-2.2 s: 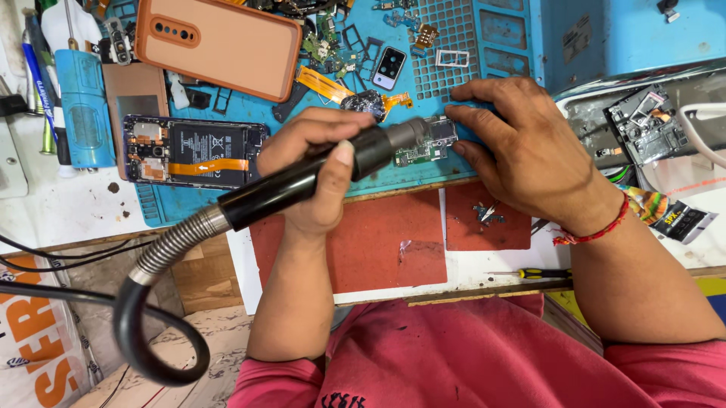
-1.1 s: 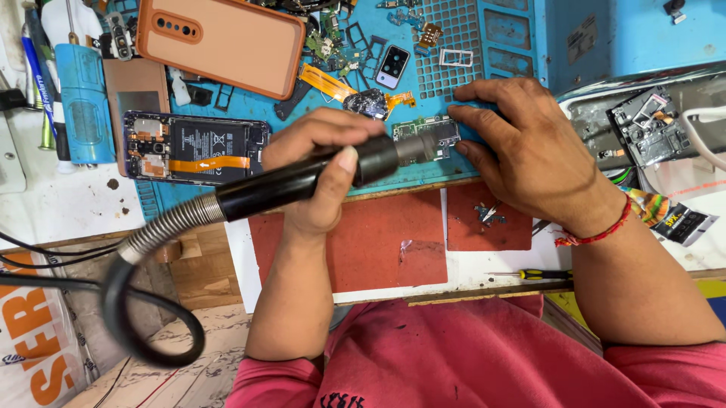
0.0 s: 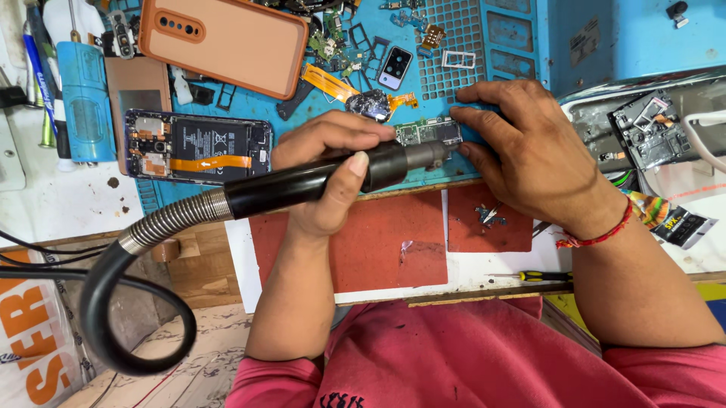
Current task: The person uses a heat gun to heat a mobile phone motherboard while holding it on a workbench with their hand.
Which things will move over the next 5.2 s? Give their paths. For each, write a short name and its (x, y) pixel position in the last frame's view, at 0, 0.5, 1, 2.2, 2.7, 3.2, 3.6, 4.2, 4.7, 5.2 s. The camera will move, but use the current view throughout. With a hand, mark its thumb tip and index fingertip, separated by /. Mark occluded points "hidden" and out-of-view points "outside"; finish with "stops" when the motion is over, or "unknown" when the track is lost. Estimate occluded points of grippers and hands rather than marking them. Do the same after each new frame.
black heat gun with hose: (293, 186) (284, 186) (255, 183) (287, 151) (274, 144) (260, 138) (267, 148) (254, 149) (245, 146) (244, 147)
left hand: (356, 151)/(363, 137) (352, 152)/(358, 137) (327, 144)/(338, 131) (331, 119)/(344, 114) (326, 107)/(337, 101) (311, 100)/(325, 92) (319, 115)/(333, 111) (314, 114)/(327, 111) (307, 114)/(321, 108) (304, 110)/(320, 104)
right hand: (463, 150)/(456, 112) (463, 150)/(455, 113) (462, 150)/(454, 118) (451, 131)/(440, 90) (445, 127)/(436, 89) stops

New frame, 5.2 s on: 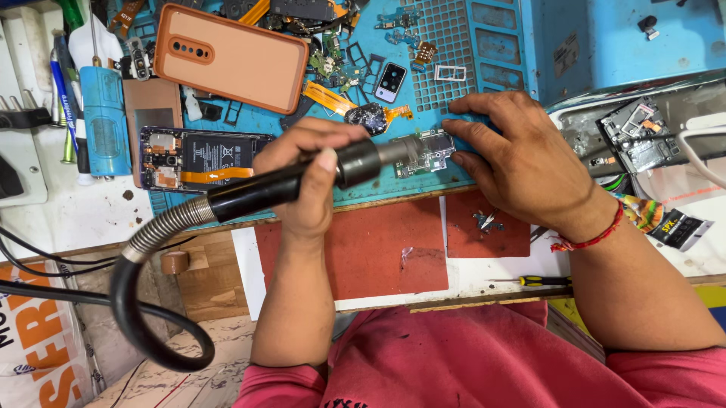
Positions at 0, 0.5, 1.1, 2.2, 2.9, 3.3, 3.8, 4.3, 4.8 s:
black heat gun with hose: (275, 188) (294, 177) (289, 180) (278, 183) (279, 187) (279, 180) (276, 180) (282, 186) (281, 187)
left hand: (331, 155)/(344, 147) (343, 140)/(352, 133) (336, 142)/(343, 137) (342, 155)/(355, 148) (341, 155)/(351, 145) (341, 151)/(353, 143) (336, 153)/(348, 145) (348, 162)/(358, 154) (339, 158)/(348, 148)

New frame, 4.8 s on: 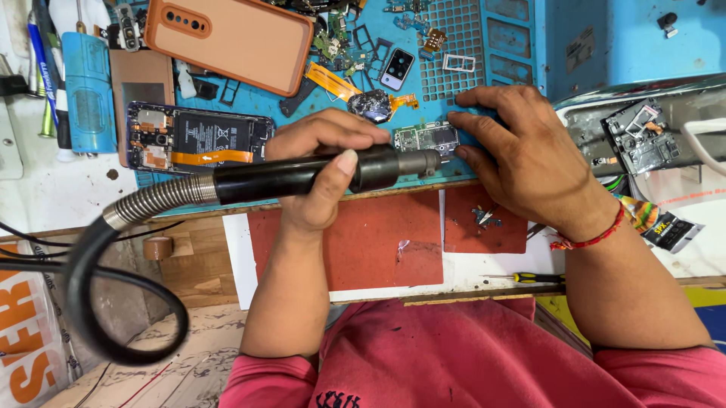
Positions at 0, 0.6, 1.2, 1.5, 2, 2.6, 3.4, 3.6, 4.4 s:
left hand: (346, 150)/(355, 139) (348, 153)/(359, 142) (350, 140)/(359, 133) (347, 135)/(356, 125) (350, 138)/(358, 133) (334, 133)/(345, 122) (343, 141)/(355, 131) (350, 145)/(360, 140) (357, 159)/(366, 147)

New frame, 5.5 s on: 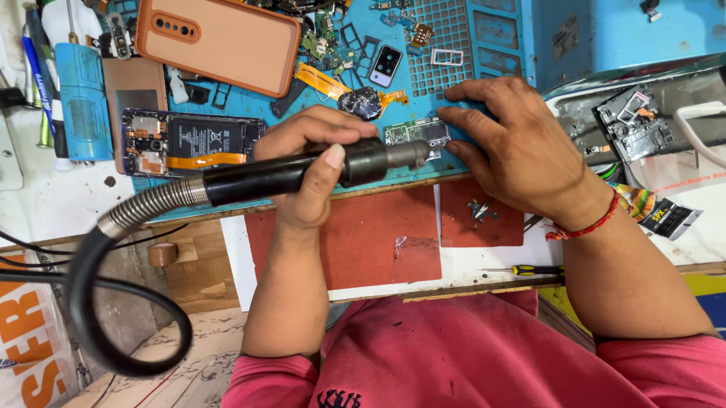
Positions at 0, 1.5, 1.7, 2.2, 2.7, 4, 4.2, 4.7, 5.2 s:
left hand: (340, 153)/(349, 142) (333, 139)/(340, 125) (334, 140)/(346, 128) (348, 160)/(359, 145) (336, 137)/(343, 125) (342, 147)/(351, 136) (339, 143)/(346, 133) (329, 132)/(337, 120) (350, 147)/(358, 138)

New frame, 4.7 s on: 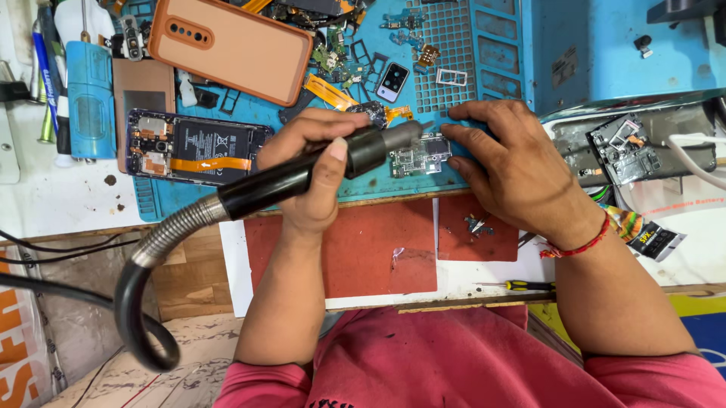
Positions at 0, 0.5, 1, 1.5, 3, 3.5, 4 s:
left hand: (338, 143)/(345, 132) (357, 158)/(364, 149) (348, 166)/(358, 155) (338, 154)/(347, 144) (351, 163)/(358, 150) (342, 148)/(349, 136) (355, 168)/(363, 154)
right hand: (453, 162)/(445, 129) (453, 164)/(444, 129) (453, 162)/(445, 130) (451, 164)/(445, 129) (454, 164)/(446, 130) (442, 180)/(443, 133) (447, 178)/(448, 132)

